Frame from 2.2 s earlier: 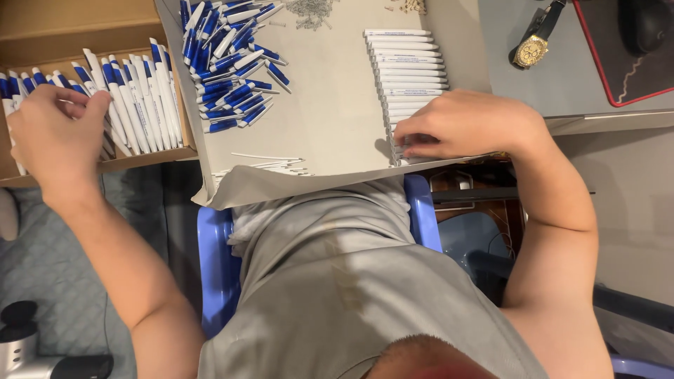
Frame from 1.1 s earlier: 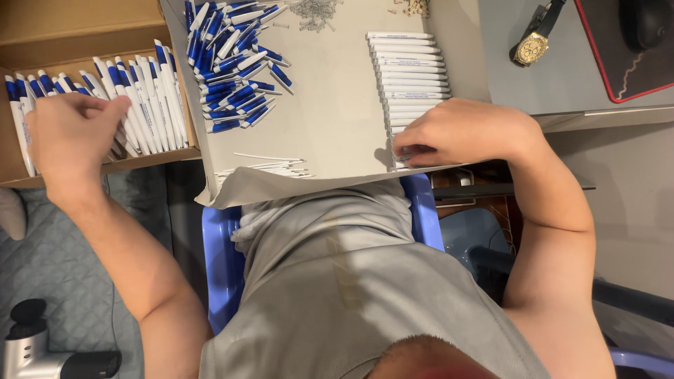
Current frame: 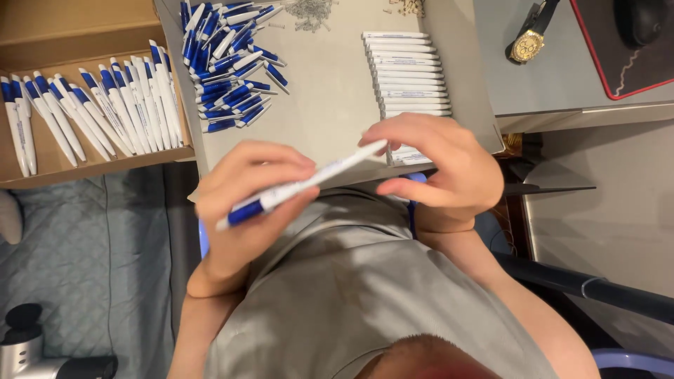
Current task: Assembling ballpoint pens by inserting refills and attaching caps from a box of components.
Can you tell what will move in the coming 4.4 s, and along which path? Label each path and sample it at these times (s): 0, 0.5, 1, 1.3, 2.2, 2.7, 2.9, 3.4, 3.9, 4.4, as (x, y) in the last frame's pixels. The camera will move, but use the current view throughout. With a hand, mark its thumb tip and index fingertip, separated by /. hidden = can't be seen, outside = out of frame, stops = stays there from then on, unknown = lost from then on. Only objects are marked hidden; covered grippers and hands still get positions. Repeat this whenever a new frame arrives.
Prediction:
white pen with blue cap: (305, 184) (324, 157) (343, 122) (343, 119) (351, 120) (352, 125) (350, 124) (359, 114) (361, 119) (355, 115)
left hand: (312, 186)/(305, 172) (331, 171)/(319, 138) (297, 137)/(291, 116) (297, 135)/(286, 106) (297, 130)/(308, 126) (293, 135)/(304, 149) (285, 135)/(303, 158) (314, 139)/(300, 105) (301, 131)/(304, 112) (295, 124)/(300, 116)
right hand: (378, 186)/(373, 137) (375, 143)/(366, 141) (412, 101)/(405, 134) (410, 102)/(413, 141) (412, 98)/(418, 135) (406, 106)/(400, 121) (400, 111)/(393, 113) (415, 102)/(407, 124) (433, 93)/(430, 143) (411, 100)/(414, 135)

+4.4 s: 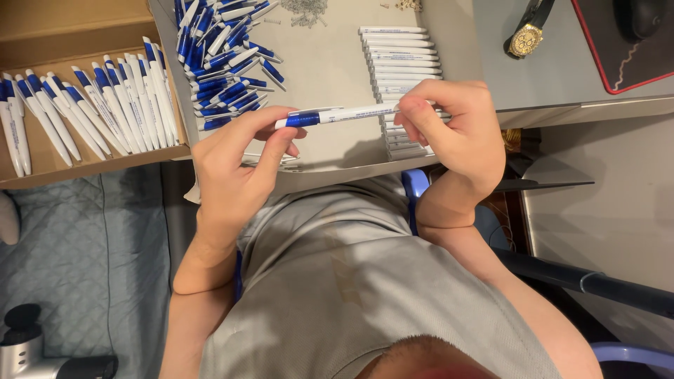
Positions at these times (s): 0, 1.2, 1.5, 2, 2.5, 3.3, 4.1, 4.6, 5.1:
white pen with blue cap: (350, 114) (350, 113) (345, 120) (351, 135) (349, 131) (347, 134) (348, 120) (349, 133) (352, 136)
left hand: (288, 123)/(293, 115) (307, 140)/(298, 116) (297, 134)/(301, 124) (296, 156)/(298, 148) (299, 153)/(298, 146) (300, 154)/(293, 159) (295, 136)/(300, 130) (306, 149)/(306, 139) (310, 156)/(307, 146)
right hand: (406, 98)/(410, 133) (398, 98)/(396, 117) (402, 103)/(403, 138) (394, 127)/(403, 153) (397, 122)/(395, 141) (391, 127)/(385, 132) (393, 118)/(387, 117) (400, 117)/(393, 123) (400, 121)/(401, 117)

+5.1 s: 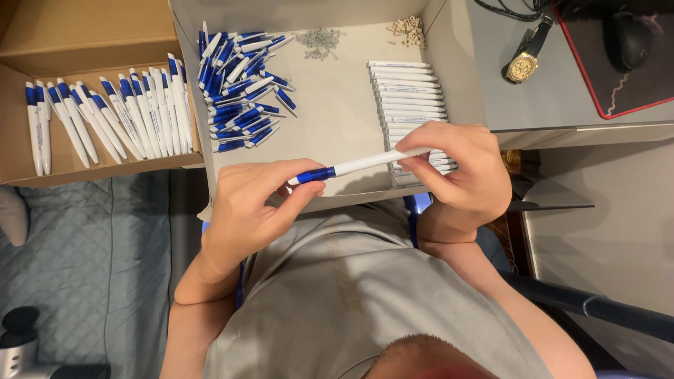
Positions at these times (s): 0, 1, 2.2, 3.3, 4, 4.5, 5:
left hand: (319, 181)/(317, 172) (316, 177)/(318, 168) (323, 185)/(313, 162) (324, 184)/(320, 172) (328, 179)/(326, 168) (328, 169)/(326, 158) (330, 178)/(327, 168)
right hand: (404, 152)/(405, 149) (418, 145)/(406, 155) (407, 156)/(405, 153) (402, 158)/(400, 151) (399, 162)/(386, 160) (396, 158)/(389, 157) (393, 152)/(389, 150)

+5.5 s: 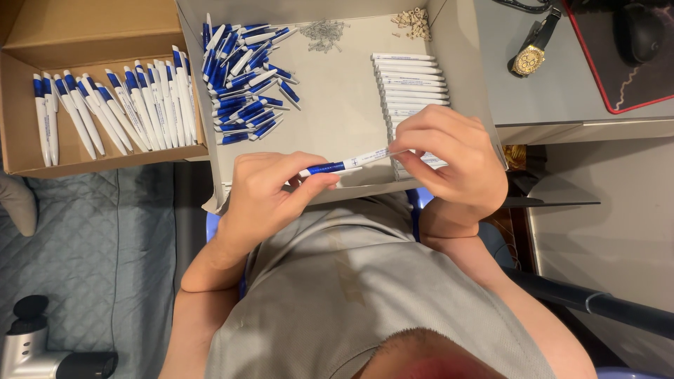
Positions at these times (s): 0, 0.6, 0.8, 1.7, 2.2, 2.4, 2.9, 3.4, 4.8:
left hand: (336, 175)/(327, 171) (344, 176)/(346, 158) (338, 170)/(346, 153) (340, 158)/(324, 164) (334, 154)/(325, 158) (328, 159)/(313, 170) (306, 161)/(288, 172) (287, 140)/(300, 125) unknown
right hand: (402, 139)/(393, 146) (390, 150)/(382, 143) (386, 146)/(385, 143) (361, 149)/(359, 149) (386, 133)/(364, 144) (363, 150)/(380, 149) (382, 144)/(396, 149) (403, 130)/(404, 145) (392, 141)/(404, 144)

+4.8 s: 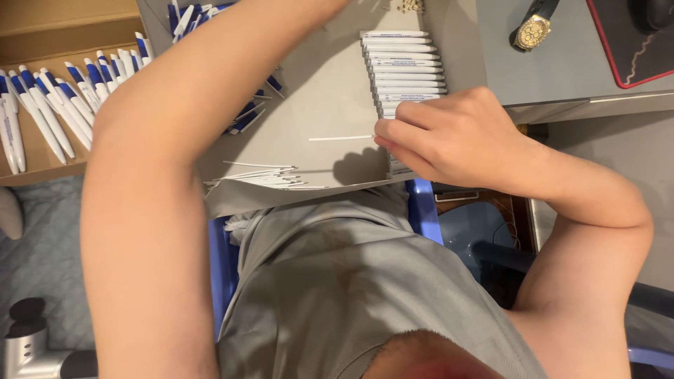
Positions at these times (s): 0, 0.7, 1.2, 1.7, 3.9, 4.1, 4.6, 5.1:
thin white ink refill: (343, 138) (340, 130) (334, 118) (329, 114) hidden hidden hidden hidden
right hand: (381, 128)/(394, 130) (380, 119)/(394, 125) (374, 109)/(384, 112) (366, 103)/(379, 106) (347, 6)/(359, 15) (366, 50)/(352, 47) (399, 120)/(384, 113) (400, 133)/(388, 130)

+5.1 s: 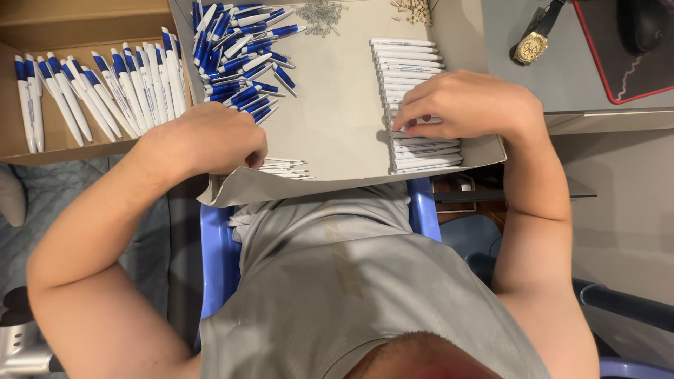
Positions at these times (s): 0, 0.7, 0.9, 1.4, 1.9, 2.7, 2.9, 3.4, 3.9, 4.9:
left hand: (213, 148)/(241, 166) (222, 149)/(236, 166) (218, 148)/(236, 169) (217, 146)/(248, 169) (209, 78)/(217, 76) (173, 105)/(159, 111) (173, 106)/(158, 110) (175, 90)/(168, 92) (145, 94)/(127, 96) (103, 58)/(88, 47)
right hand: (410, 133)/(399, 130) (410, 134)/(403, 132) (407, 127)/(405, 129) (404, 123)/(406, 125) (407, 116)/(401, 118) (410, 119)/(400, 116) (409, 118)/(398, 115) (408, 117)/(398, 114) (407, 119)/(398, 115) (418, 98)/(410, 103)

